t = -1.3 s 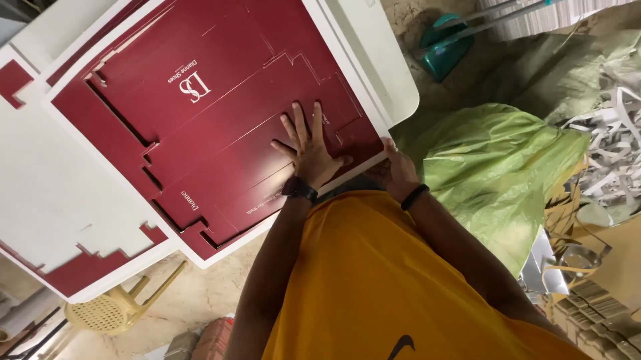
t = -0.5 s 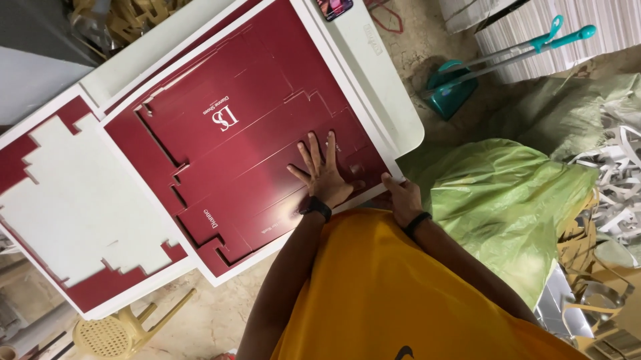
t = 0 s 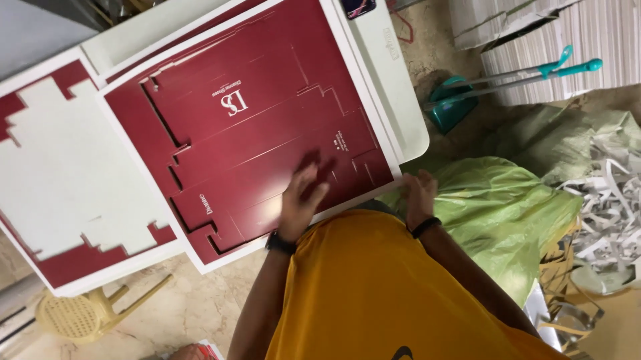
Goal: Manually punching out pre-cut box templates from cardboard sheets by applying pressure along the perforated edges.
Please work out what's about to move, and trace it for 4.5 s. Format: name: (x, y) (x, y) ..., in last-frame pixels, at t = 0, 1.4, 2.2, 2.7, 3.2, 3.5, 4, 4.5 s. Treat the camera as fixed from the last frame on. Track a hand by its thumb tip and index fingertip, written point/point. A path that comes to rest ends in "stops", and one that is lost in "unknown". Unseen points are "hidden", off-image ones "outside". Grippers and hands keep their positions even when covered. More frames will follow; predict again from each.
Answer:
maroon die-cut cardboard sheets: (248, 128) (258, 127) (253, 128) (262, 122) (251, 134) stops
left hand: (329, 185)/(315, 167) (300, 220)/(300, 223) (255, 236)/(256, 238) (225, 256)/(184, 298) (355, 196)/(358, 139) (362, 194)/(353, 133) (350, 186)/(354, 128) (365, 184)/(351, 127)
right hand: (406, 174)/(420, 172) (306, 212)/(265, 178) (306, 213)/(267, 179) (419, 157)/(436, 149) (403, 170)/(380, 176) (401, 173)/(388, 180) (406, 173)/(392, 179) (406, 175)/(391, 182)

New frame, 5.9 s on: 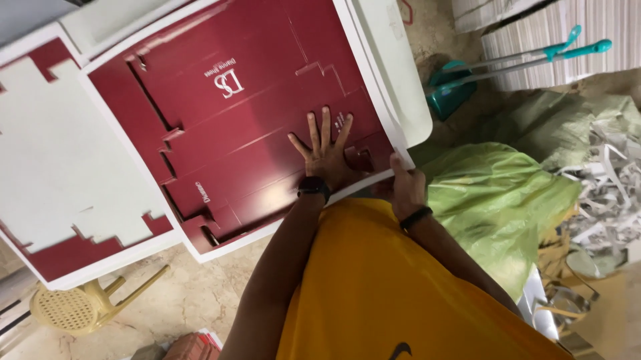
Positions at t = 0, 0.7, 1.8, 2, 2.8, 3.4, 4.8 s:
left hand: (354, 161)/(352, 115) (345, 142)/(347, 120) (350, 124)/(325, 92) (358, 116)/(308, 86) (371, 118)/(303, 84) (364, 114)/(304, 83) (352, 160)/(324, 111)
right hand: (396, 152)/(389, 163) (379, 162)/(382, 187) (375, 149)/(390, 117) (377, 145)/(391, 119) (378, 136)/(391, 144) (369, 102)/(381, 103) (364, 142)/(376, 139)

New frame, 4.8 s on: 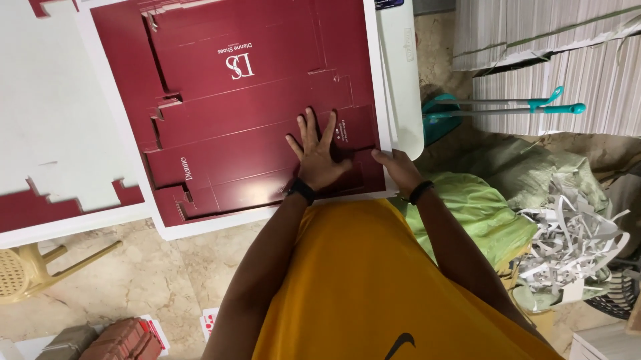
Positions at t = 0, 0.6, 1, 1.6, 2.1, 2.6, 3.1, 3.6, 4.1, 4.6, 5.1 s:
left hand: (348, 164)/(331, 111) (349, 170)/(339, 115) (354, 173)/(341, 117) (361, 162)/(342, 116) (357, 171)/(340, 117) (341, 116)/(297, 61) (349, 100)/(289, 46) (351, 96)/(289, 47) (351, 101)/(289, 47) (341, 100)/(289, 55) (348, 95)/(288, 44)
right hand: (366, 148)/(374, 148) (363, 151)/(370, 156) (362, 156)/(374, 162) (370, 153)/(381, 158) (375, 145)/(389, 146) (362, 82)/(377, 80) (366, 86)/(380, 89) (363, 86)/(374, 94) (365, 83)/(365, 92) (342, 91)/(362, 82) (363, 82)/(381, 76)

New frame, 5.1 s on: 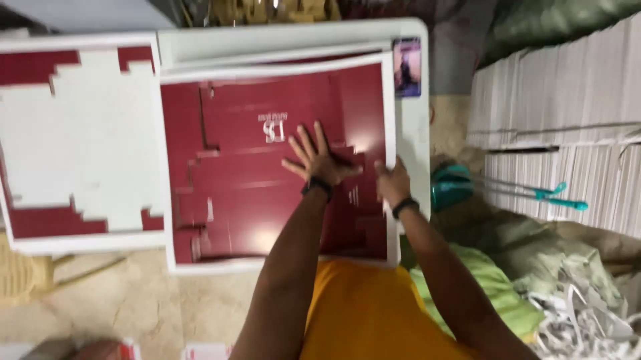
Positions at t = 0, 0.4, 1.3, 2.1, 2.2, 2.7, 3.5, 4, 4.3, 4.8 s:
left hand: (360, 171)/(315, 123) (366, 175)/(316, 128) (330, 118)/(285, 85) (338, 99)/(277, 81) (335, 103)/(278, 86) (298, 105)/(284, 90) (191, 158)/(180, 124) (208, 161)/(212, 152) (213, 161)/(215, 152) (192, 169)/(171, 137)
right hand: (375, 161)/(392, 157) (382, 166)/(388, 161) (375, 108)/(390, 111) (366, 98)/(378, 109) (350, 113)/(368, 123) (345, 126)/(369, 138) (384, 130)/(397, 122) (381, 233)/(388, 226) (364, 238)/(383, 224) (356, 243)/(375, 222)

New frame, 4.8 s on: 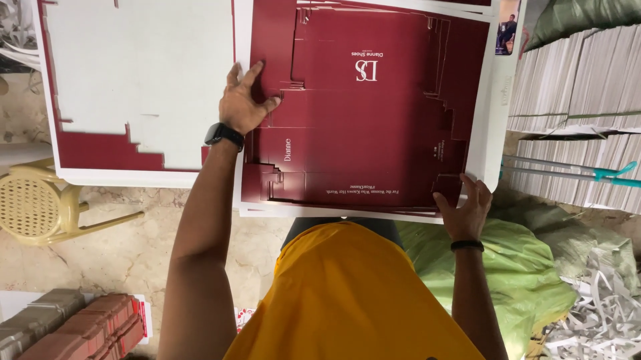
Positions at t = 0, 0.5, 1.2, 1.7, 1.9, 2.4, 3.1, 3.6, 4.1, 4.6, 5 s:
left hand: (279, 100)/(260, 62) (267, 103)/(258, 96) (271, 105)/(253, 94) (294, 98)/(293, 85) (286, 95)/(296, 86) (281, 91)/(290, 86) (294, 95)/(294, 91) (295, 93)/(293, 92) (276, 112)/(238, 90) (275, 120)/(242, 101) (277, 126)/(238, 106)
right hand: (436, 197)/(461, 177) (443, 191)/(464, 177) (454, 191)/(468, 175) (453, 191)/(468, 176) (452, 191)/(465, 177) (444, 195)/(455, 171) (441, 191)/(453, 173) (447, 190)/(458, 172) stops

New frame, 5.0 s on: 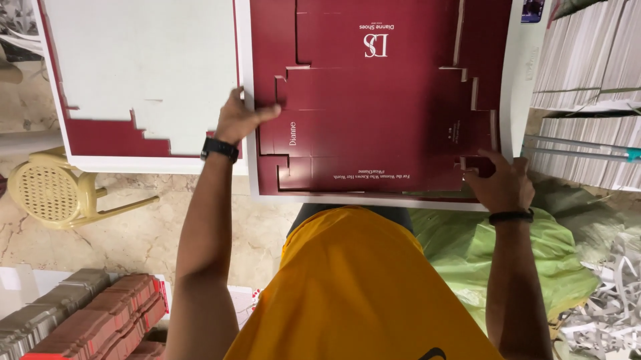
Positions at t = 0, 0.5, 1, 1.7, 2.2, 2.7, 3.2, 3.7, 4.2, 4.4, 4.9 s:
maroon die-cut cardboard sheets: (375, 84) (375, 84) (375, 83) (375, 82) (373, 78) (374, 78) (372, 82) (368, 76) (368, 79) (374, 74) (386, 72)
left hand: (280, 108)/(240, 88) (265, 131)/(243, 119) (244, 131)/(238, 118) (284, 166)/(230, 138) (263, 173)/(234, 154) (275, 160)/(237, 143) (247, 95)/(243, 113) (248, 85)/(249, 100) (243, 86)/(243, 98) (252, 76)/(248, 92) (257, 70)/(254, 84)
right hand: (465, 172)/(481, 152) (474, 171)/(488, 151) (474, 168)/(489, 149) (479, 167)/(492, 146) (482, 164)/(495, 143) (476, 164)/(490, 145) (467, 174)/(482, 155) (451, 169)/(473, 148) (472, 109)/(508, 87) (456, 94)/(509, 57) (480, 87)/(504, 42)

